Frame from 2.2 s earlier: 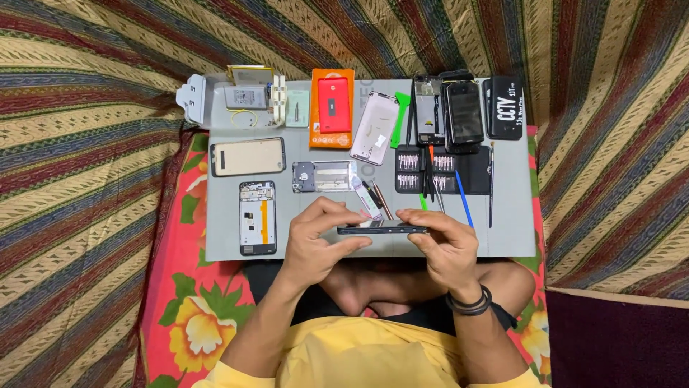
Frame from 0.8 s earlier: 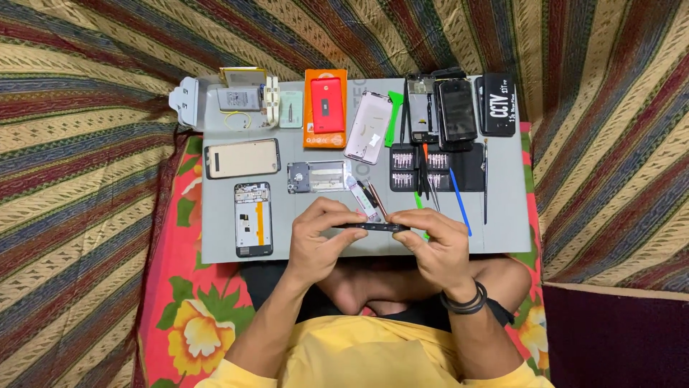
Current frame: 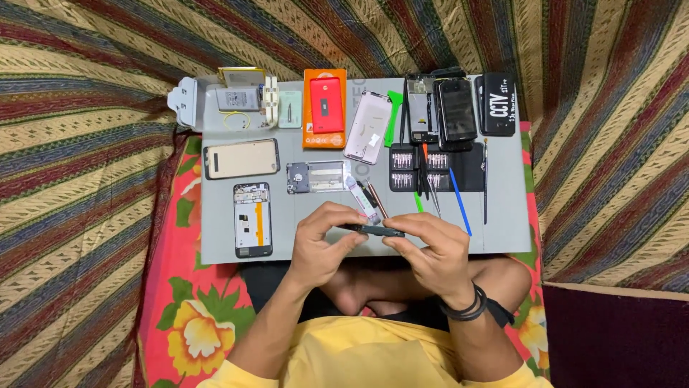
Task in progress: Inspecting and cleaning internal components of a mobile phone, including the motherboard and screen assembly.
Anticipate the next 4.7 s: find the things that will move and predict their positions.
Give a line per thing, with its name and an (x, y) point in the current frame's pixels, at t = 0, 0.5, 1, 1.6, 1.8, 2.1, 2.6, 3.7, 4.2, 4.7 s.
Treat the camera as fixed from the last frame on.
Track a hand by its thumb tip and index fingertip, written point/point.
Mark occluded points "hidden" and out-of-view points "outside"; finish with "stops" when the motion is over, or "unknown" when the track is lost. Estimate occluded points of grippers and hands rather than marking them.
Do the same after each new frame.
black phone with open back: (372, 230) (374, 236) (366, 226) (378, 231) (376, 235) (374, 236) (378, 235) (388, 227) (374, 221) (290, 215)
left hand: (369, 239)/(366, 220) (376, 243)/(372, 229) (353, 223)/(352, 210) (370, 237)/(366, 220) (376, 242)/(372, 229) (373, 242)/(369, 229) (368, 240)/(363, 228) (375, 228)/(382, 219) (363, 221)/(371, 218) (293, 218)/(293, 204)
right hand: (387, 235)/(386, 222) (383, 238)/(382, 229) (383, 234)/(383, 224) (393, 233)/(391, 225) (392, 235)/(389, 228) (389, 235)/(387, 227) (406, 238)/(405, 230) (399, 199)/(402, 192) (390, 205)/(389, 191) (378, 191)/(377, 183)

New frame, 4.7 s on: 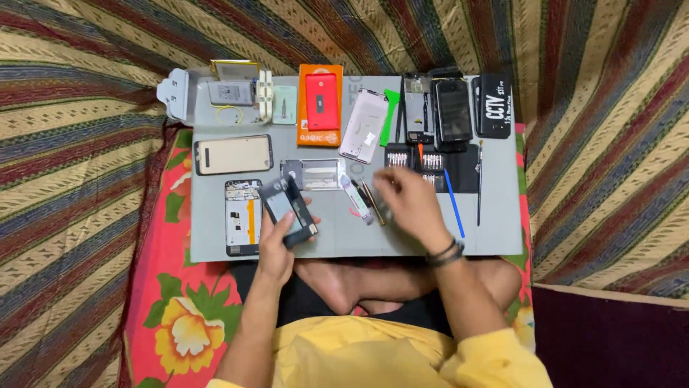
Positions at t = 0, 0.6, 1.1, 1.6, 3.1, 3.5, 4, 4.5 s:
black phone with open back: (289, 211) (314, 228) (335, 224) (302, 221) (291, 211) stops
metal tweezers: (436, 193) (436, 193) (436, 193) (440, 197) (304, 190) stops
left hand: (292, 215)/(292, 201) (324, 228)/(321, 223) (347, 223)/(345, 219) (311, 222)/(311, 214) (294, 209)/(297, 204) stops
right hand: (377, 188)/(376, 180) (387, 214)/(393, 208) (409, 219)/(417, 214) (440, 203)/(444, 198) (328, 195)/(327, 191) stops

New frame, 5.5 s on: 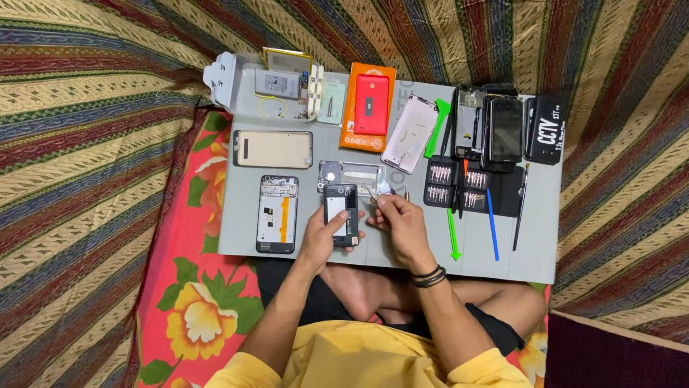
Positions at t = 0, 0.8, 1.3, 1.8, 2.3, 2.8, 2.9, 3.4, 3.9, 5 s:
black phone with open back: (341, 214) (342, 216) (332, 207) (333, 206) (333, 205) (335, 206) (335, 206) (335, 206) (338, 208) (378, 248)
metal tweezers: (376, 197) (376, 199) (391, 215) (369, 258) (365, 255) (367, 254) (367, 254) (365, 254) (399, 229) (415, 227)
left hand: (345, 212)/(347, 210) (346, 212)/(348, 209) (336, 202)/(340, 200) (336, 201)/(339, 197) (338, 202)/(340, 198) (339, 202)/(341, 199) (339, 202)/(341, 199) (340, 203)/(341, 199) (345, 208)/(346, 203) (389, 249)/(389, 247)
right hand: (382, 200)/(373, 201) (382, 200)/(374, 201) (391, 221)/(390, 215) (373, 262)/(371, 254) (370, 261)/(368, 256) (371, 259)/(370, 254) (370, 260)/(370, 255) (368, 261)/(370, 258) (398, 236)/(398, 232) (417, 233)/(413, 228)

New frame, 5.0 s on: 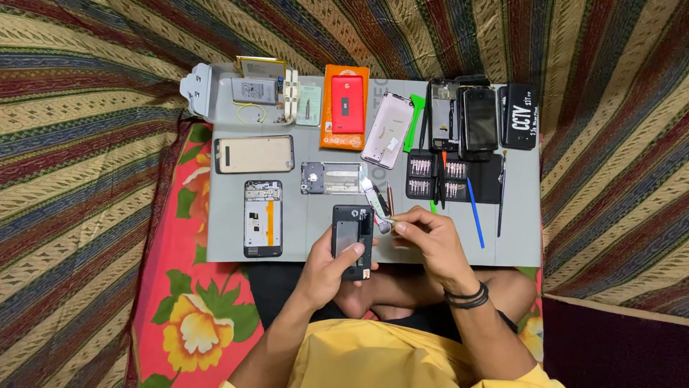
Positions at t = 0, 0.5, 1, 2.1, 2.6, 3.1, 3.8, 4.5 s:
black phone with open back: (352, 242) (351, 241) (322, 219) (327, 221) (350, 234) stops
metal tweezers: (390, 221) (387, 220) (383, 243) (377, 252) (388, 221) stops
left hand: (363, 242)/(363, 241) (360, 241)/(362, 235) (328, 217)/(329, 212) (334, 219)/(334, 214) (358, 235)/(359, 228) (364, 238)/(365, 229) stops
right hand: (392, 226)/(388, 222) (394, 222)/(391, 218) (386, 249)/(384, 240) (386, 254)/(381, 251) (395, 225)/(390, 220) stops

